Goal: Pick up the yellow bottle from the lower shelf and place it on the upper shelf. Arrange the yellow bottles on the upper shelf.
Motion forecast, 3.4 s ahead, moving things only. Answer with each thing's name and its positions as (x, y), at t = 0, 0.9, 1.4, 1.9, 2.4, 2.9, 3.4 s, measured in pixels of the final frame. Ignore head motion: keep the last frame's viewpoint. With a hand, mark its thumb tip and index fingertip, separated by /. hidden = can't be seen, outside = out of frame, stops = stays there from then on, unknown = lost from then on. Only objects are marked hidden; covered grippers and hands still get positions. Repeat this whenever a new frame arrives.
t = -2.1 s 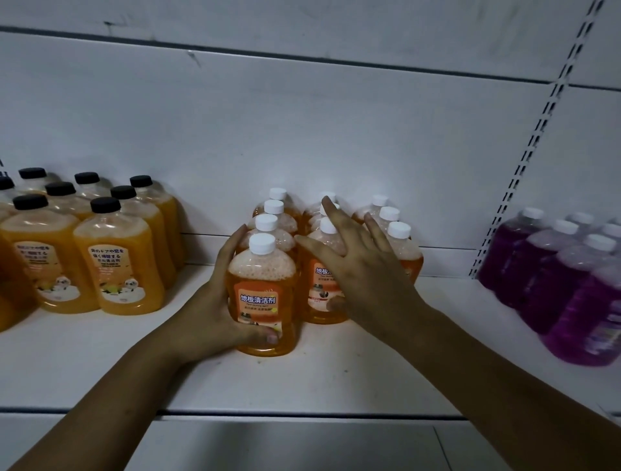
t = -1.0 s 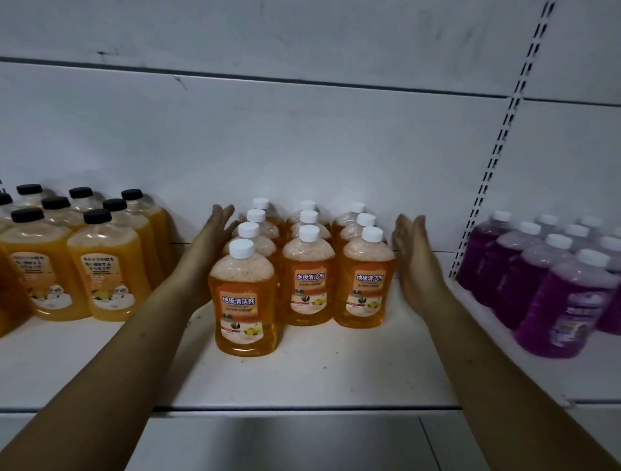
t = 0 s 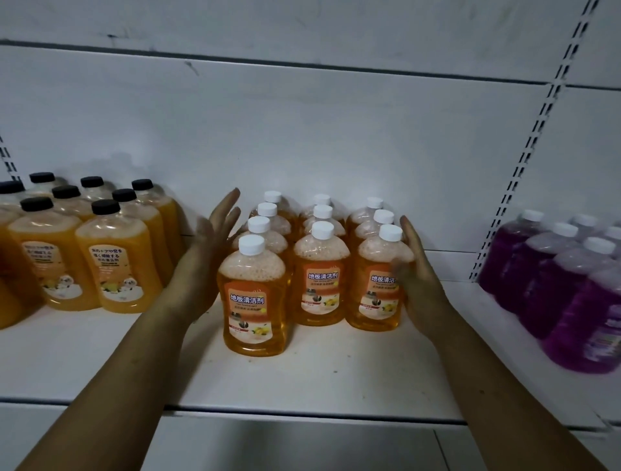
left hand: (219, 252)/(248, 196) (277, 315)/(245, 231) (274, 314)/(253, 243) (277, 319)/(256, 237) (206, 316)/(184, 247) outside outside
right hand: (382, 263)/(391, 219) (357, 307)/(393, 226) (362, 307)/(369, 257) (358, 303)/(374, 255) (319, 301)/(336, 225) outside/(29, 395) outside

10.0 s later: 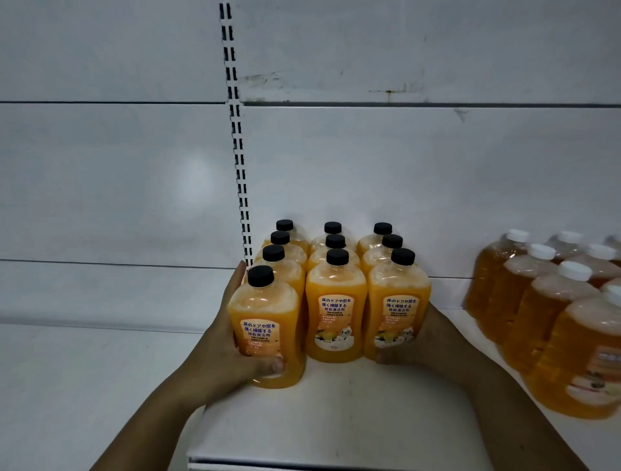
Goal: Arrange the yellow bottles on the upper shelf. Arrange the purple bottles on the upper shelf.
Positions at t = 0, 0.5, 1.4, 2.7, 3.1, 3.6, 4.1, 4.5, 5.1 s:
left hand: (292, 366)/(252, 269) (247, 240)/(271, 238) (289, 384)/(274, 306) (264, 423)/(218, 347) outside/(290, 423) outside unknown
right hand: (378, 359)/(384, 296) (429, 251)/(397, 246) (383, 359)/(384, 291) (414, 417)/(434, 331) outside/(497, 425) unknown

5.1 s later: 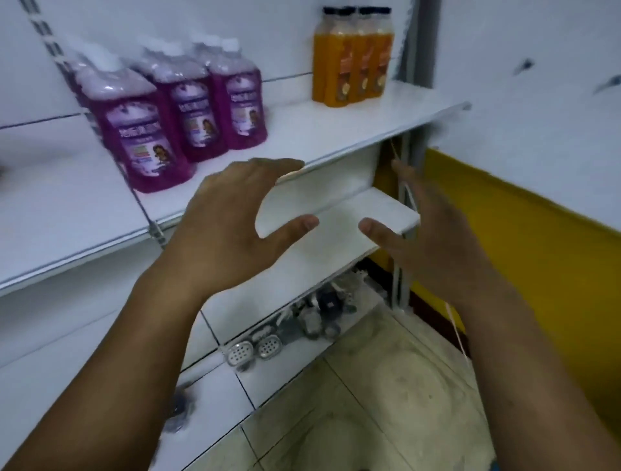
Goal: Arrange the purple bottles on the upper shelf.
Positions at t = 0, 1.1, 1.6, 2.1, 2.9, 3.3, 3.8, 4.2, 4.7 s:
left hand: (313, 213)/(299, 162) (60, 41)/(91, 69) (63, 71)/(123, 75) (40, 61)/(80, 83) (160, 122)/(69, 68) (171, 151)/(67, 70) (171, 165)/(73, 78) (173, 118)/(42, 20) (176, 143)/(123, 34)
right hand: (362, 220)/(395, 159) (228, 17)/(214, 36) (248, 45)/(208, 66) (241, 39)/(207, 69) (223, 105)/(211, 81) (239, 139)/(220, 106) (241, 147)/(222, 108) (221, 83)/(227, 8) (196, 132)/(143, 52)

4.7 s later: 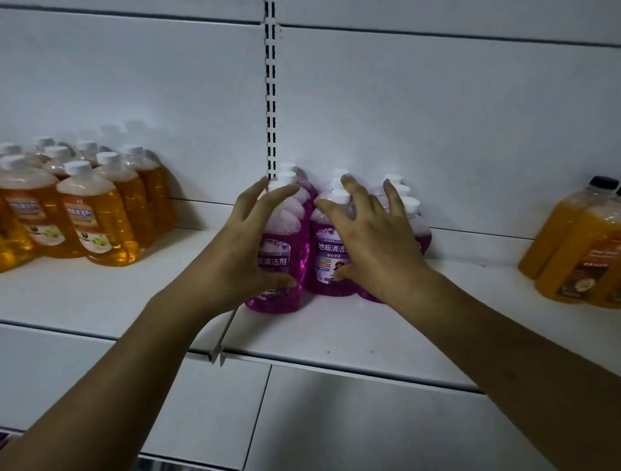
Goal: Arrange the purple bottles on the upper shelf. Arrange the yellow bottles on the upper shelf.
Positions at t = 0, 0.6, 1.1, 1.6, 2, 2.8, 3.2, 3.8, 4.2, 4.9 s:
left hand: (295, 286)/(298, 187) (294, 295)/(244, 197) (290, 299)/(259, 208) (266, 165)/(280, 190) (274, 164)/(302, 188) (259, 163)/(286, 185) (287, 306)/(264, 203) (283, 295)/(241, 207) (332, 420)/(327, 349) outside
right hand: (331, 275)/(322, 194) (374, 251)/(431, 188) (376, 299)/(397, 247) (418, 170)/(390, 190) (423, 168)/(382, 195) (432, 176)/(383, 197) (377, 311)/(388, 248) (377, 297)/(403, 236) (434, 421)/(452, 365) outside

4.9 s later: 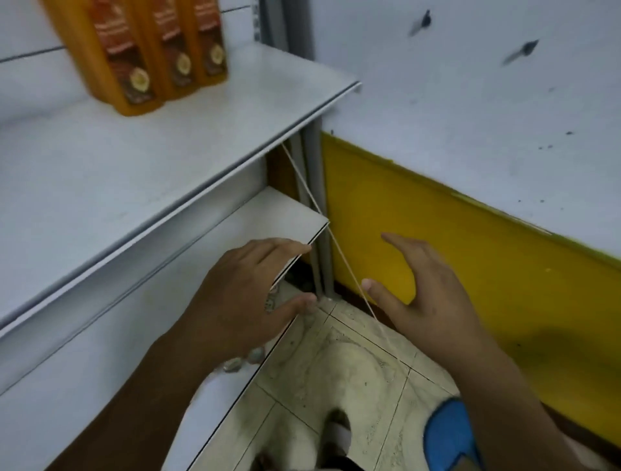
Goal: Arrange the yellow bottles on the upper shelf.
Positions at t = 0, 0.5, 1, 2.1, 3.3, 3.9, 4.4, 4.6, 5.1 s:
slim orange bottle with black cap: (112, 53) (112, 53) (112, 53) (96, 35) (83, 49) (85, 44) (92, 37) (89, 40) (97, 33)
slim orange bottle with black cap: (205, 29) (205, 29) (205, 29) (198, 9) (188, 18) (189, 17) (196, 10) (194, 11) (202, 3)
left hand: (314, 292)/(306, 251) (386, 203)/(375, 170) (369, 107)/(350, 69) (170, 27)/outside (159, 76)/(68, 8) (174, 80)/(74, 5) outside outside outside
right hand: (367, 277)/(383, 228) (418, 196)/(425, 161) (390, 92)/(385, 50) (187, 30)/outside (191, 61)/(187, 5) (198, 75)/(187, 4) outside outside outside

